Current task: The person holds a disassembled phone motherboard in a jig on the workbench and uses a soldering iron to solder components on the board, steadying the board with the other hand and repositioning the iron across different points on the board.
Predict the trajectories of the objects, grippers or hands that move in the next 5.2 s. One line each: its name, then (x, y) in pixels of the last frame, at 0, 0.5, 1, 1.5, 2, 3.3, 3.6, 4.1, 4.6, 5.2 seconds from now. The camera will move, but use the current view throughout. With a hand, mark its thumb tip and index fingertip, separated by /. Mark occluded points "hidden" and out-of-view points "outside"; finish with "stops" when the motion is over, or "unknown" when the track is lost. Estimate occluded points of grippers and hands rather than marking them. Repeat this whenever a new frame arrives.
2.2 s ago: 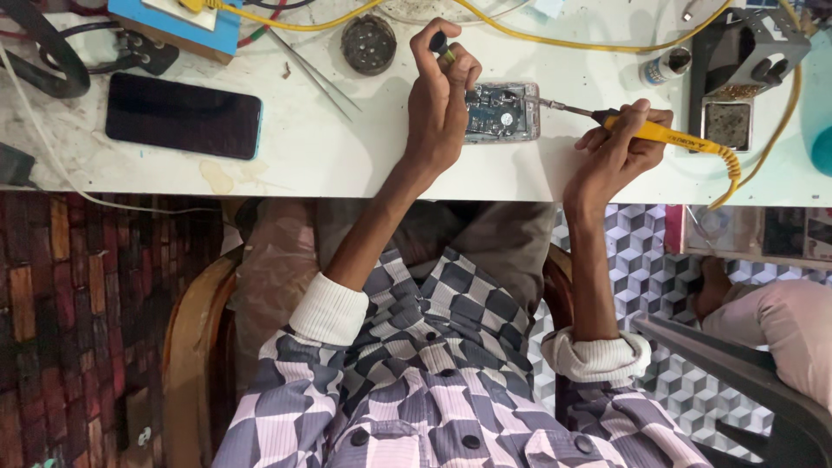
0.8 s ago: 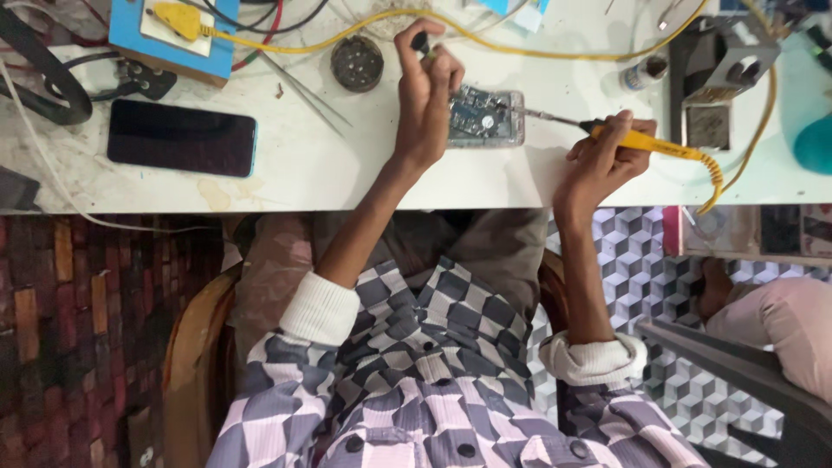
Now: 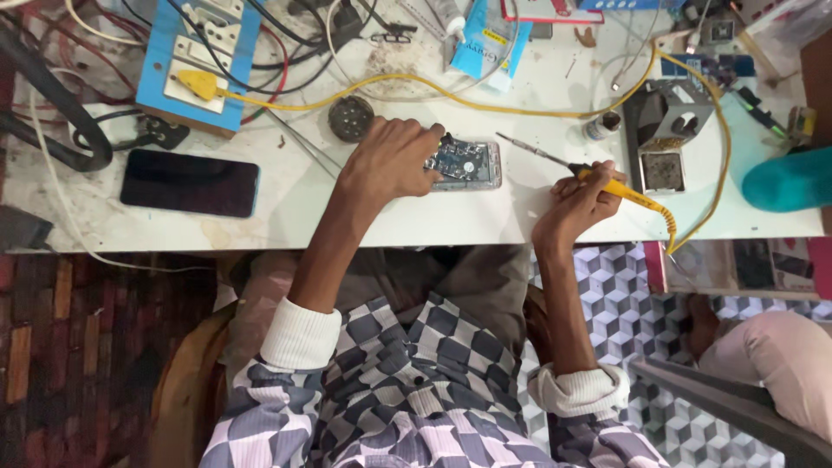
small black and green screwdriver: (445, 138) hidden hidden hidden (436, 150) (426, 150) (413, 137) (431, 140) (417, 115) (423, 114)
left hand: (437, 177)/(436, 131) (454, 185)/(443, 132) (478, 200)/(461, 136) (455, 196)/(453, 145) (430, 189)/(430, 141) (421, 187)/(417, 138) (411, 175)/(402, 121) (432, 162)/(419, 116) (443, 116)/(433, 79) (433, 114)/(415, 69)

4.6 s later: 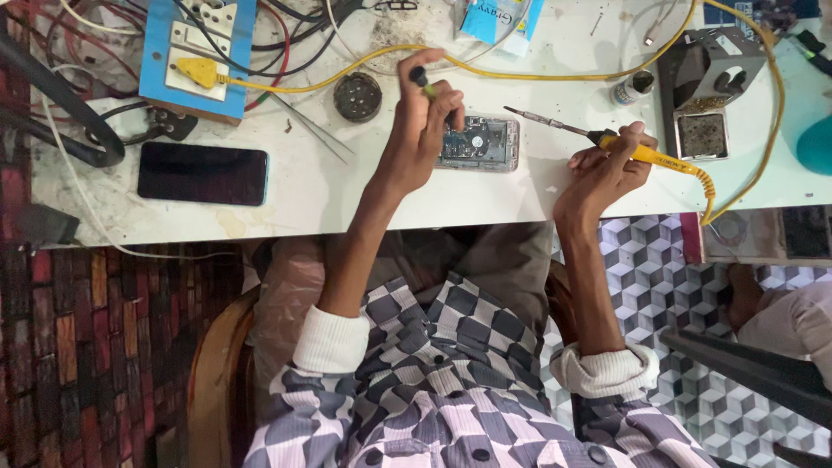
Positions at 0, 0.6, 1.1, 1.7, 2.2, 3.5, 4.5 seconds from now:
yellow soldering iron: (618, 144) (611, 143) (605, 138) (606, 139) (610, 134) (610, 136) (598, 139)
small black and green screwdriver: (428, 90) (434, 88) (421, 94) (422, 130) (373, 113) (425, 79) (416, 105)
left hand: (455, 89)/(444, 49) (444, 87)/(424, 40) (437, 91)/(430, 56) (435, 125)/(425, 103) (380, 108)/(381, 90) (434, 77)/(441, 51) (429, 101)/(430, 86)
right hand: (640, 127)/(620, 138) (636, 127)/(611, 139) (623, 121)/(602, 135) (628, 123)/(608, 140) (631, 117)/(612, 132) (633, 116)/(611, 132) (606, 117)/(594, 137)

